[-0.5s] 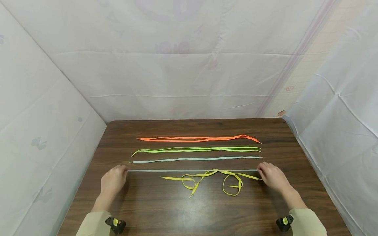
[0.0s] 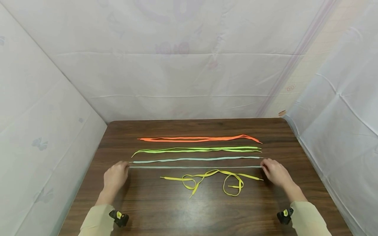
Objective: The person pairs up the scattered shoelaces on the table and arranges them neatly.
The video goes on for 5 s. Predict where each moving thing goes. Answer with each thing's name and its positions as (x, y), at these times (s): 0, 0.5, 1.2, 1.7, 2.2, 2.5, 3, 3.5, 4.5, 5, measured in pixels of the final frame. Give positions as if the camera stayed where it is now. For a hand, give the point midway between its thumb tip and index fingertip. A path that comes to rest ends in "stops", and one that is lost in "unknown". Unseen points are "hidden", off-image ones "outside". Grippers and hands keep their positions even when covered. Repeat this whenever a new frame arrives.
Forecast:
light blue shoelace: (195, 167) (196, 163) stops
left hand: (123, 167) (124, 165) (126, 163) (127, 164) (128, 163) (128, 164) (126, 165) (131, 165) (163, 171) (170, 176)
right hand: (258, 167) (258, 161) (259, 158) (259, 158) (259, 160) (259, 159) (259, 160) (253, 160) (228, 166) (216, 166)

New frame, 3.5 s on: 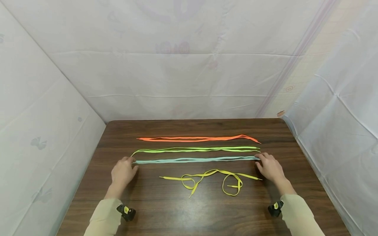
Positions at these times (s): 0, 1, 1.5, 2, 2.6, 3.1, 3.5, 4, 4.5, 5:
left hand: (130, 164) (162, 171) (169, 176) (168, 177) (166, 179) (164, 177) (158, 176) (149, 177) (143, 174) (140, 173)
right hand: (252, 160) (227, 166) (215, 166) (204, 169) (197, 172) (192, 174) (194, 174) (200, 175) (208, 174) (213, 172)

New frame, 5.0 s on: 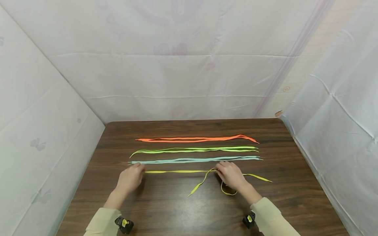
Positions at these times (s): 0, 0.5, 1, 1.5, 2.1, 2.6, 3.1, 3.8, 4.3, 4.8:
yellow shoelace: (201, 171) (197, 169) (194, 169) (192, 168) (193, 167) (194, 168) stops
left hand: (139, 173) (132, 174) (127, 173) (124, 171) (123, 171) (124, 172) (127, 173) (127, 173) (128, 173) (142, 171)
right hand: (211, 172) (219, 169) (229, 167) (242, 166) (251, 164) (253, 165) (258, 167) (259, 167) (259, 167) (252, 167)

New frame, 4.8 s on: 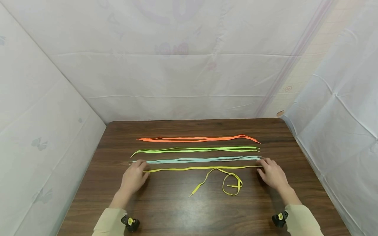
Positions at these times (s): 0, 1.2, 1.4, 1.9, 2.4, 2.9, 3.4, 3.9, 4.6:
yellow shoelace: (236, 176) (236, 176) (236, 176) (229, 176) (229, 175) (229, 175) (227, 175) (218, 176) (207, 175)
left hand: (143, 170) (189, 186) (191, 189) (187, 188) (186, 187) (182, 184) (174, 182) (165, 181) (149, 180)
right hand: (253, 167) (227, 175) (226, 176) (227, 178) (227, 176) (228, 174) (231, 175) (234, 175) (238, 174)

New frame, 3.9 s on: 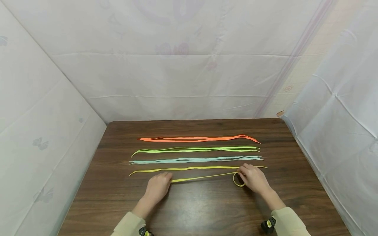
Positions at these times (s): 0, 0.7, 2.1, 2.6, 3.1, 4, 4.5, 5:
yellow shoelace: (219, 175) (207, 175) (196, 172) (196, 172) (197, 172) (196, 172) (196, 172) hidden
left hand: (165, 181) (150, 179) (129, 174) (127, 175) stops
right hand: (234, 174) (239, 173) (252, 168) (257, 168) stops

